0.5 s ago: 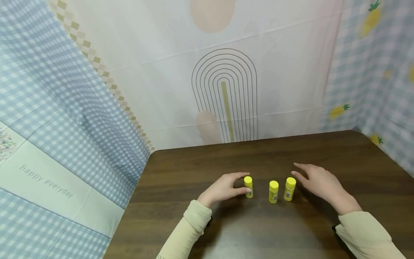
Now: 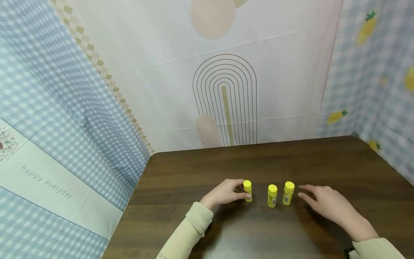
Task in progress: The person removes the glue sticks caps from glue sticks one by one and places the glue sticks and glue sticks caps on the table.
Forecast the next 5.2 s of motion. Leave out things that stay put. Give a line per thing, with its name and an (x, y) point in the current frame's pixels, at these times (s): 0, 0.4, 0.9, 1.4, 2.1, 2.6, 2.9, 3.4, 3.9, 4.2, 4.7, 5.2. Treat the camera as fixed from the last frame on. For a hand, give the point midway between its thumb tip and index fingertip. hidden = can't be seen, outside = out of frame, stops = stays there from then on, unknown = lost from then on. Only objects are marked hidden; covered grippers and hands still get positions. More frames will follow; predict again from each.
yellow glue stick: (248, 194) (249, 194) (250, 194) (247, 185) (227, 160) (225, 161) (221, 161) (223, 170) (231, 178) (240, 182) (245, 184) (244, 180)
yellow glue stick cap: (247, 185) (248, 185) (249, 185) (245, 177) (223, 149) (226, 150) (229, 153) (234, 169) (242, 177) (252, 182) (257, 184) (257, 180)
left hand: (250, 194) (252, 198) (253, 197) (250, 188) (231, 162) (230, 164) (227, 163) (222, 170) (229, 178) (238, 181) (245, 184) (245, 181)
right hand: (299, 191) (302, 198) (303, 203) (306, 199) (304, 205) (303, 206) (302, 206) (307, 204) (301, 191) (269, 179) (257, 187) (256, 183)

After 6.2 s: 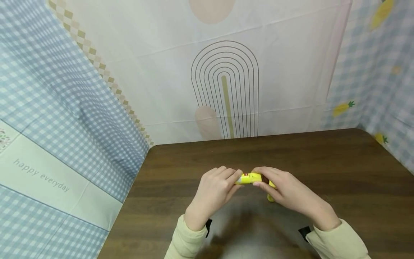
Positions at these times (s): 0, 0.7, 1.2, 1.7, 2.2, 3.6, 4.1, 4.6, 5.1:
yellow glue stick: (242, 178) (245, 179) (248, 178) (244, 178) (245, 182) (247, 184) (245, 185) (248, 193) (249, 195)
yellow glue stick cap: (256, 178) (260, 178) (262, 177) (257, 178) (259, 184) (261, 186) (260, 187) (263, 194) (264, 198)
left hand: (243, 179) (246, 177) (249, 176) (241, 175) (242, 179) (246, 179) (245, 184) (250, 193) (250, 195)
right hand: (255, 181) (258, 180) (262, 179) (255, 178) (258, 187) (263, 188) (257, 190) (262, 195) (261, 200)

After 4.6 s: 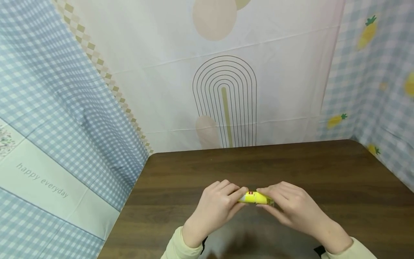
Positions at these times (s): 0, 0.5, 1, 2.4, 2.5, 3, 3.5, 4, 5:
yellow glue stick: (246, 197) (247, 200) (249, 203) (229, 186) (225, 186) (210, 184) (208, 190) (209, 193) (186, 193)
yellow glue stick cap: (261, 198) (262, 202) (264, 204) (286, 186) (293, 183) (329, 180) (333, 213) (335, 221) (335, 223)
left hand: (249, 197) (249, 200) (248, 199) (230, 183) (227, 183) (210, 183) (209, 189) (211, 193) (192, 192)
right hand: (260, 199) (259, 204) (262, 209) (284, 188) (290, 185) (326, 182) (329, 214) (330, 224) (330, 225)

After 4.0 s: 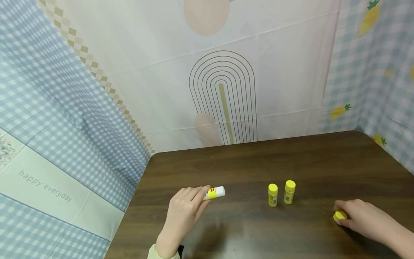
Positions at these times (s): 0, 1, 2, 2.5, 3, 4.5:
yellow glue stick: (210, 194) (186, 194) (174, 203) (176, 211) (176, 215) (177, 220)
left hand: (211, 193) (192, 192) (182, 205) (183, 212) (184, 216) (180, 212)

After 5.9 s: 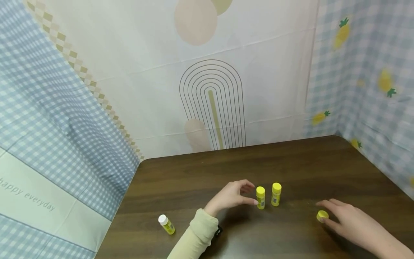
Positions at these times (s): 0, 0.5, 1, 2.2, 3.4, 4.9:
yellow glue stick: (261, 200) (261, 200) (261, 200) (235, 152) (222, 137) (242, 164)
yellow glue stick cap: (261, 191) (261, 191) (261, 191) (231, 139) (233, 129) (256, 164)
left hand: (258, 195) (264, 203) (264, 203) (240, 155) (227, 141) (238, 164)
right hand: (318, 212) (316, 212) (314, 214) (313, 216) (308, 215) (253, 166)

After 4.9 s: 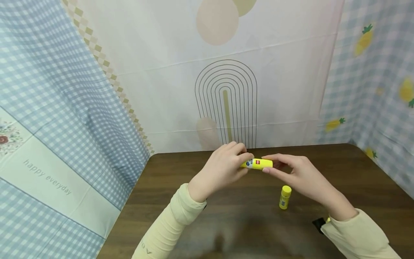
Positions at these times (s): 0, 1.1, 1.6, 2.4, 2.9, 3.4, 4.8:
yellow glue stick: (253, 164) (252, 171) (252, 172) (249, 171) (249, 171) (249, 174) (250, 175)
yellow glue stick cap: (267, 165) (267, 173) (269, 172) (266, 173) (265, 170) (266, 174) (267, 176)
left hand: (250, 163) (249, 174) (250, 178) (246, 172) (245, 171) (246, 173) (246, 175)
right hand: (265, 166) (267, 177) (269, 176) (266, 176) (265, 173) (266, 178) (267, 179)

